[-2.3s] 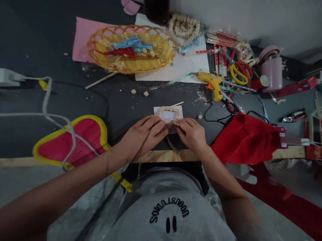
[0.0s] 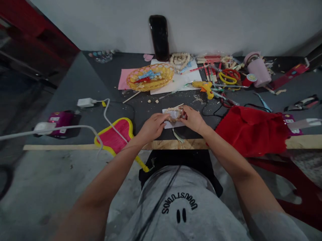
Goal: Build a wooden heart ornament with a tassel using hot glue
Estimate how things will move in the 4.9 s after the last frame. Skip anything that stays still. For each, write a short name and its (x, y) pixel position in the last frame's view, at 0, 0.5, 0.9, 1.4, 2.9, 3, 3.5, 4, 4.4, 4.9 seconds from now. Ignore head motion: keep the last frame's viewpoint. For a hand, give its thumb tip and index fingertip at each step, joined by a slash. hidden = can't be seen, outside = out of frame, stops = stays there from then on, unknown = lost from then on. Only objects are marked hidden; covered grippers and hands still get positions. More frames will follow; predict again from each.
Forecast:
left hand: (164, 124)/(170, 115) (167, 120)/(168, 109) (167, 118)/(166, 102) (169, 118)/(166, 102) (174, 123)/(174, 113) (174, 123)/(175, 113) (174, 123)/(176, 119) (172, 124)/(176, 120) stops

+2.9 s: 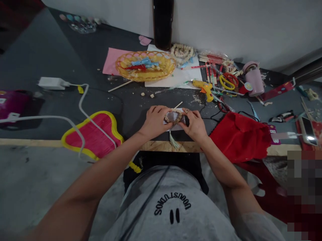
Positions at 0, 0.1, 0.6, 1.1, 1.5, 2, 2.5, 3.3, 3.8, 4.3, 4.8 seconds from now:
yellow hot glue gun: (205, 88) (205, 88) (205, 88) (205, 88) (205, 88) (205, 88) (205, 88) (205, 88) (205, 88) (211, 82) (212, 118)
left hand: (170, 123)/(171, 112) (170, 123)/(171, 112) (170, 123)/(172, 118) (168, 123)/(171, 119) stops
right hand: (180, 123)/(180, 112) (180, 123)/(181, 112) (180, 123)/(180, 112) (180, 123)/(180, 112) (180, 122)/(180, 112) (181, 123)/(180, 112) (180, 123)/(180, 112) (180, 124)/(180, 113) (209, 92)/(212, 88) (212, 90)/(214, 88) (208, 127)/(204, 126)

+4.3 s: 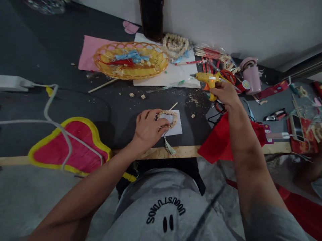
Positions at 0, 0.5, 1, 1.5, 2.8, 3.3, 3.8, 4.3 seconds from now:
yellow hot glue gun: (208, 81) (211, 124) (190, 137) (188, 137) (190, 138) (203, 129) (213, 108) (213, 108)
right hand: (209, 90)/(211, 88) (207, 133)/(202, 132) (189, 145)/(185, 143) (187, 145)/(186, 139) (189, 147)/(189, 139) (201, 135)/(198, 135) (220, 111)/(219, 114) (177, 127)/(176, 128)

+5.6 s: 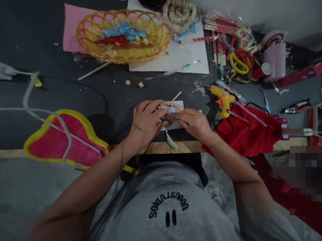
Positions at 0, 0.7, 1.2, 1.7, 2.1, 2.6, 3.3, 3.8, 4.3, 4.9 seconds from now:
yellow hot glue gun: (223, 98) (223, 98) (223, 98) (223, 98) (223, 99) (222, 100) (222, 100) (223, 99) (233, 108) (192, 132)
right hand: (178, 118)/(176, 122) (178, 121)/(176, 120) (178, 119)/(177, 122) (192, 116)/(191, 116) (223, 110)/(232, 112) (169, 144)/(174, 140) (177, 150)/(185, 148) (217, 105)/(224, 110) (220, 117)/(220, 111) (190, 141)/(188, 138)

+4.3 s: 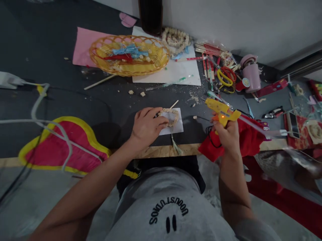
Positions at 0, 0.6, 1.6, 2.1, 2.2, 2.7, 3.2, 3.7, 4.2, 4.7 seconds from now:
yellow hot glue gun: (223, 113) (190, 135) (191, 132) (188, 135) (188, 135) (206, 136) (214, 111) (216, 114) stops
right hand: (213, 121)/(213, 116) (188, 143)/(186, 141) (187, 141)/(185, 139) (185, 144)/(183, 140) (185, 145)/(183, 140) (206, 140)/(201, 140) (206, 119)/(207, 118) (174, 127)/(170, 125) stops

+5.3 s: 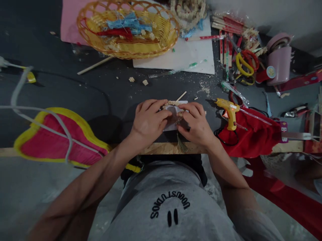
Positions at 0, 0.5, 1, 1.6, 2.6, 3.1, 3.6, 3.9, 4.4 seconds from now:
left hand: (165, 118)/(171, 117) (168, 119)/(171, 118) (168, 118)/(171, 118) (167, 118)/(171, 117) (167, 117)/(171, 117) (168, 117)/(171, 117) (167, 118)/(170, 109) (167, 119)/(171, 106) (167, 119)/(170, 104)
right hand: (180, 124)/(176, 118) (183, 119)/(183, 124) (182, 120)/(183, 125) (182, 119)/(182, 124) (182, 118)/(181, 122) (182, 118)/(181, 122) (183, 119)/(181, 118) (190, 107)/(186, 107) (181, 111)/(178, 109)

